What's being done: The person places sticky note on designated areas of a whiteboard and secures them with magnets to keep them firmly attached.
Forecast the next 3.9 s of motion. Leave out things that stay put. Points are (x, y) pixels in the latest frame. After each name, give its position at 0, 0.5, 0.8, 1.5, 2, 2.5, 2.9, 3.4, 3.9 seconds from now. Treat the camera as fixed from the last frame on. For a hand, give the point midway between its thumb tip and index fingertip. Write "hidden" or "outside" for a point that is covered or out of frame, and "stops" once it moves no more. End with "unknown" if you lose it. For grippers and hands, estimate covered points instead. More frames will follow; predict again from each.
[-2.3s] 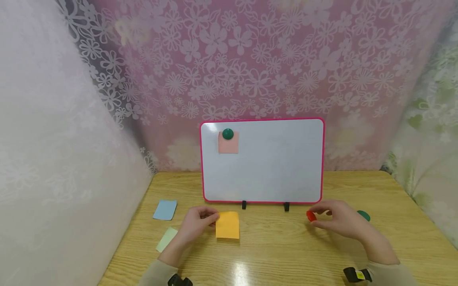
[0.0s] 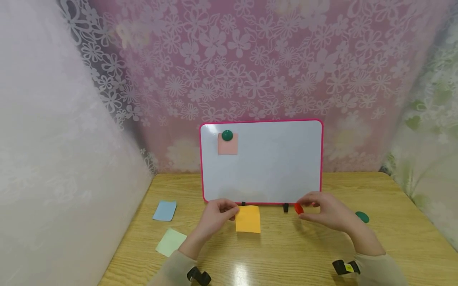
orange sticky note: (248, 219) (249, 220) (253, 219) (256, 210) (260, 200) (261, 196) (262, 194) (263, 187) (264, 183)
red round magnet: (298, 208) (296, 207) (292, 206) (291, 195) (285, 192) (286, 189) (284, 186) (283, 182) (280, 179)
left hand: (244, 209) (245, 210) (248, 209) (252, 200) (256, 192) (257, 189) (258, 186) (260, 179) (262, 175)
right hand: (302, 211) (299, 210) (295, 209) (294, 198) (288, 193) (289, 192) (288, 189) (287, 185) (284, 182)

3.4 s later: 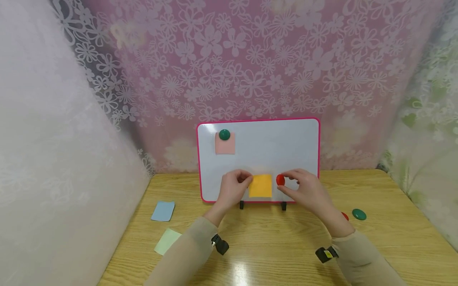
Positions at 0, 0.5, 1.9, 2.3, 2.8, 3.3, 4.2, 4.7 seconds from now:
orange sticky note: (260, 186) (262, 182) (266, 176) (264, 167) (265, 164) (264, 157) (262, 151) (262, 147)
red round magnet: (281, 180) (277, 178) (277, 165) (277, 160) (275, 158) (274, 152) (271, 148) (269, 144)
left hand: (258, 178) (260, 174) (266, 166) (263, 158) (267, 155) (264, 149) (263, 143) (263, 139)
right hand: (284, 183) (281, 181) (281, 166) (282, 163) (280, 159) (278, 154) (276, 150) (275, 145)

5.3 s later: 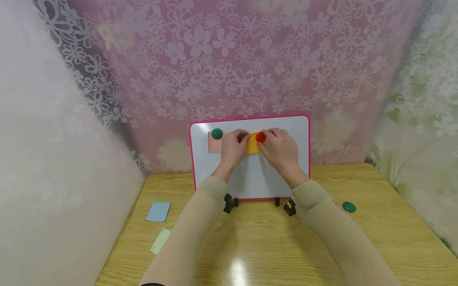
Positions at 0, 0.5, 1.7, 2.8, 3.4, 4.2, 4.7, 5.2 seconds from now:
left hand: (254, 135) (255, 135) (255, 134) (256, 134) (253, 133) (254, 140) (256, 153) (256, 178)
right hand: (266, 137) (265, 136) (264, 134) (264, 133) (265, 133) (266, 142) (266, 151) (274, 167)

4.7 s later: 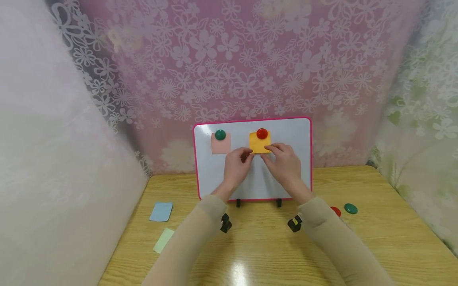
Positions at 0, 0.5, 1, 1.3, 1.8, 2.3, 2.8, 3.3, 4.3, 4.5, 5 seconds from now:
left hand: (259, 153) (259, 179) (264, 207) (257, 218) (238, 223) (223, 227) (206, 230) (190, 231) (171, 231) stops
right hand: (268, 152) (276, 168) (286, 182) (292, 191) (302, 198) (314, 202) (323, 206) (331, 210) (336, 212) stops

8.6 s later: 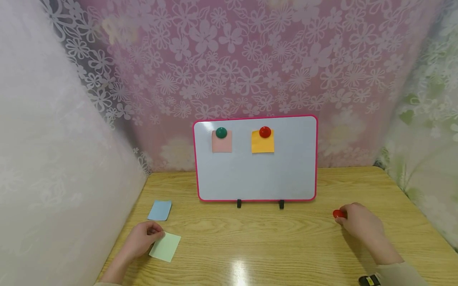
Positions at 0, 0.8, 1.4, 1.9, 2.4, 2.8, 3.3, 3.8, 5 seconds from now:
light green sticky note: (165, 246) (166, 246) (166, 244) (171, 241) (176, 239) (182, 235) (189, 230) (196, 226) (214, 222)
red round magnet: (339, 214) (338, 214) (334, 216) (331, 213) (324, 210) (318, 208) (309, 205) (303, 203) (285, 202)
left hand: (169, 232) (169, 232) (167, 232) (170, 229) (174, 227) (180, 224) (185, 219) (192, 215) (211, 212)
right hand: (342, 217) (342, 216) (337, 216) (333, 213) (326, 211) (320, 210) (311, 207) (306, 205) (288, 204)

